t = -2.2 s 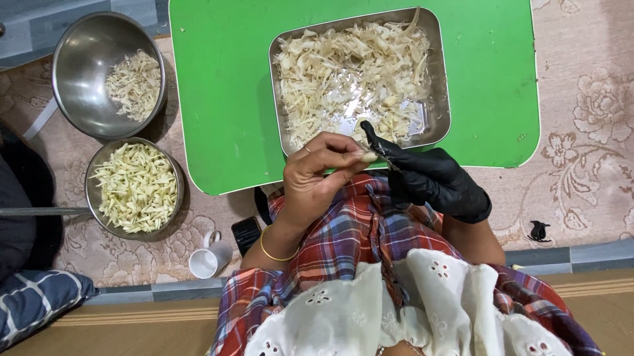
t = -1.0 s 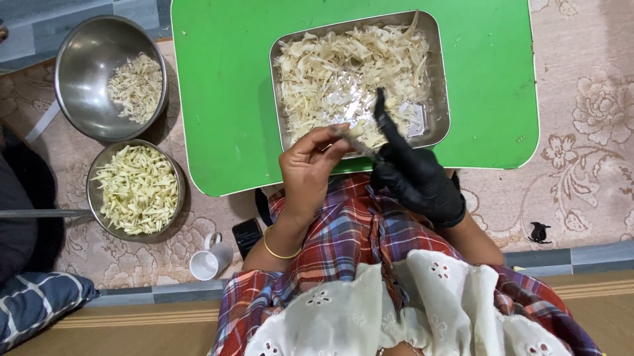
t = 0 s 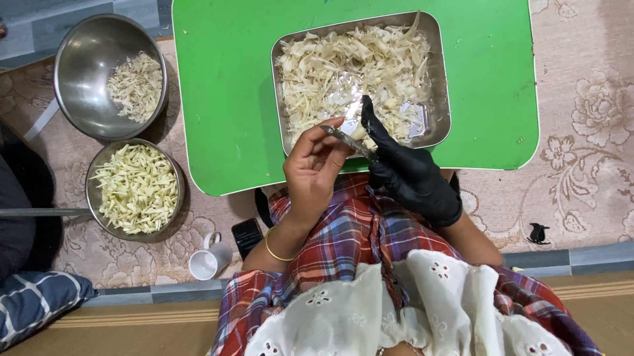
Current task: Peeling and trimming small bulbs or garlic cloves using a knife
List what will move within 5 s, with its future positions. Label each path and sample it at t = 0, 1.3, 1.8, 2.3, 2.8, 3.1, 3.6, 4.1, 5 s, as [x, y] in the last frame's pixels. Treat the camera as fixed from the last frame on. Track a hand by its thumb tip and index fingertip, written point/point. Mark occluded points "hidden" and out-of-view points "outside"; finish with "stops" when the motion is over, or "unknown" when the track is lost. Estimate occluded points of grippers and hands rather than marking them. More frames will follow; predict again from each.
small paring knife: [351, 142] [354, 147] [360, 146] [365, 146] [351, 148] [353, 146] [384, 129] stops
left hand: [345, 146]/[335, 121] [352, 150]/[363, 143] [352, 145]/[364, 146] [349, 143]/[363, 146] [346, 149]/[360, 139] [352, 148]/[358, 133] [358, 148]/[359, 132] [356, 146]/[361, 131] [352, 144]/[358, 133]
right hand: [377, 172]/[368, 126] [386, 167]/[374, 141] [379, 169]/[368, 140] [379, 168]/[371, 139] [378, 175]/[369, 130] [380, 174]/[373, 142] [391, 155]/[383, 130] [384, 163]/[373, 136] [379, 171]/[374, 148]

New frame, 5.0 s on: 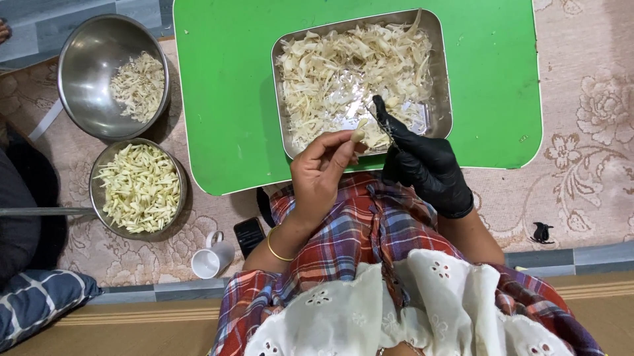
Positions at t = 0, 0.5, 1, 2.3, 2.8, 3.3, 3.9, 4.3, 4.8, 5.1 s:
small paring knife: [384, 128] [383, 132] [396, 129] [385, 134] [378, 127] [375, 132] [397, 118] [356, 136] [353, 152] [373, 134]
pale garlic clove: [358, 136] [358, 137] [359, 142] [359, 140] [359, 139] [362, 139] [346, 139] [349, 138] [337, 136] [342, 138]
left hand: [353, 143]/[358, 133] [353, 143]/[359, 135] [353, 150]/[359, 142] [355, 147]/[358, 138] [356, 146]/[360, 136] [359, 149]/[362, 136] [350, 143]/[344, 129] [350, 142]/[333, 117] [337, 147]/[324, 126] [342, 146]/[334, 127]
right hand: [380, 171]/[375, 148] [386, 165]/[377, 135] [375, 172]/[370, 145] [378, 174]/[369, 145] [381, 167]/[374, 137] [394, 156]/[376, 132] [407, 149]/[394, 121] [374, 158]/[365, 131] [370, 176]/[354, 142] [391, 162]/[376, 138]

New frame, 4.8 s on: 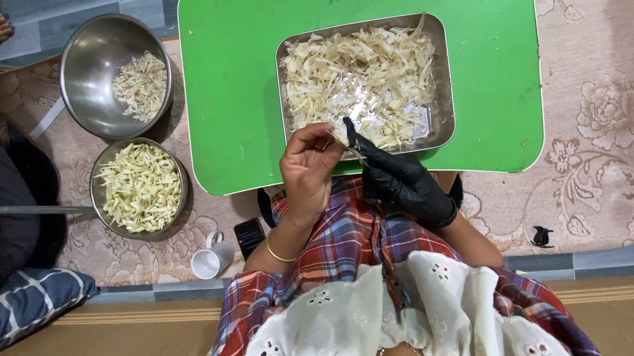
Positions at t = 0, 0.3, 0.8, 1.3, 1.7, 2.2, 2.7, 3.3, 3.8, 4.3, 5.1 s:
small paring knife: [357, 153] [377, 136] [371, 140] [362, 143] [400, 123] [369, 147] [368, 145] [379, 146] [391, 146] [387, 139] [358, 152]
pale garlic clove: [341, 137] [346, 139] [365, 146] [362, 148] [358, 146] [360, 148] [362, 149] [364, 151] [363, 150] [361, 149] [367, 153]
left hand: [341, 148]/[328, 127] [346, 147]/[338, 129] [362, 155]/[356, 132] [362, 159]/[354, 135] [360, 157]/[352, 133] [361, 159]/[357, 139] [364, 159]/[360, 142] [365, 162]/[365, 141] [360, 160]/[367, 139] [362, 156]/[365, 139] [369, 165]/[365, 147]
right hand: [373, 178]/[357, 143] [394, 163]/[379, 140] [389, 163]/[378, 142] [383, 169]/[367, 136] [405, 153]/[401, 125] [387, 177]/[377, 156] [386, 175]/[375, 153] [388, 179]/[380, 151] [395, 172]/[389, 143] [392, 171]/[387, 144] [382, 176]/[375, 149]

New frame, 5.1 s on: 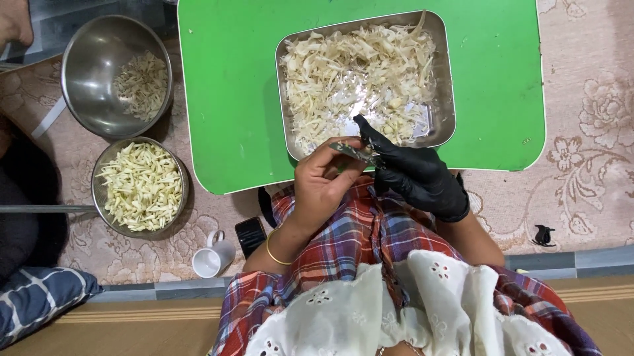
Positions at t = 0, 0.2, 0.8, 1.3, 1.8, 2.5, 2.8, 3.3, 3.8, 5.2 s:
small paring knife: [356, 152] [386, 142] [373, 143] [399, 125] [366, 150] [363, 145] [362, 157] [368, 151] [412, 125] [352, 152]
pale garlic clove: [366, 153] [367, 151] [361, 147] [362, 146] [361, 150] [358, 151] [355, 150] [354, 145] [359, 146] [360, 145]
left hand: [368, 165]/[363, 147] [369, 160]/[368, 147] [363, 157]/[362, 135] [356, 156]/[364, 135] [364, 160]/[365, 145] [362, 160]/[360, 143] [355, 158]/[358, 124] [355, 153]/[356, 132] [361, 155]/[361, 139] [357, 157]/[358, 140]
right hand: [380, 176]/[373, 149] [396, 166]/[387, 144] [386, 169]/[378, 140] [403, 154]/[399, 131] [381, 177]/[372, 143] [381, 175]/[373, 148] [378, 186]/[376, 136] [382, 181]/[379, 137] [381, 180]/[377, 145] [376, 177]/[368, 150]

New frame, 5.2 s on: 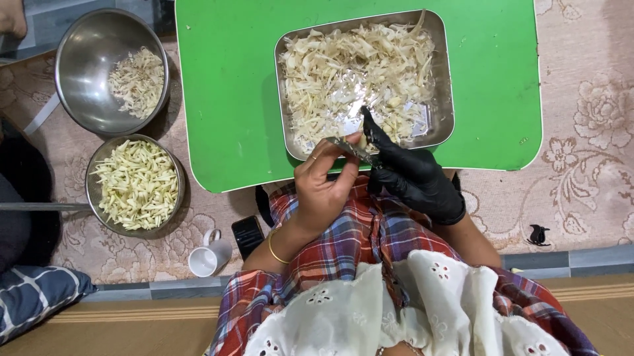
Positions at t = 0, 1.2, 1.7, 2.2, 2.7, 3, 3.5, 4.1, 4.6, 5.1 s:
small paring knife: [353, 150] [381, 126] [379, 134] [361, 140] [396, 97] [359, 147] [365, 141] [353, 144] [397, 125] [395, 126]
left hand: [358, 155]/[360, 138] [353, 149]/[356, 125] [351, 149]/[355, 123] [359, 154]/[360, 126] [355, 147]/[350, 120] [361, 156]/[360, 137] [358, 151]/[353, 133] [349, 148]/[351, 131] [354, 151]/[355, 126] [358, 151]/[361, 129]
right hand: [377, 175]/[369, 148] [382, 168]/[382, 125] [395, 162]/[384, 137] [383, 166]/[371, 139] [405, 136]/[391, 126] [374, 174]/[367, 135] [374, 171]/[365, 140] [369, 172]/[359, 148] [389, 163]/[385, 131] [367, 177]/[363, 141]

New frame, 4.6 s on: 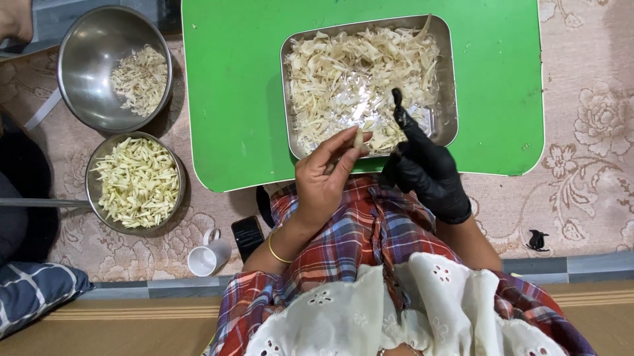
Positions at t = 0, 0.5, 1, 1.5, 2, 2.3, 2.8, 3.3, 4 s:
small paring knife: [401, 127] [400, 127] [361, 149] [400, 131] [389, 136] [362, 151] [368, 152] [391, 123] [390, 128]
pale garlic clove: [359, 138] [363, 140] [363, 145] [356, 138] [370, 148] [367, 146] [367, 148] [361, 139] [359, 140]
left hand: [359, 152]/[360, 126] [362, 152]/[366, 130] [364, 157]/[360, 136] [356, 149]/[353, 128] [366, 156]/[368, 142] [359, 153]/[357, 138] [365, 160]/[358, 142] [360, 146]/[354, 128] [359, 147]/[355, 133]
right hand: [393, 164]/[389, 133] [371, 178]/[368, 141] [379, 175]/[371, 146] [387, 167]/[382, 135] [383, 175]/[375, 146] [378, 180]/[370, 149] [394, 177]/[378, 157] [404, 160]/[394, 127] [394, 166]/[385, 134]

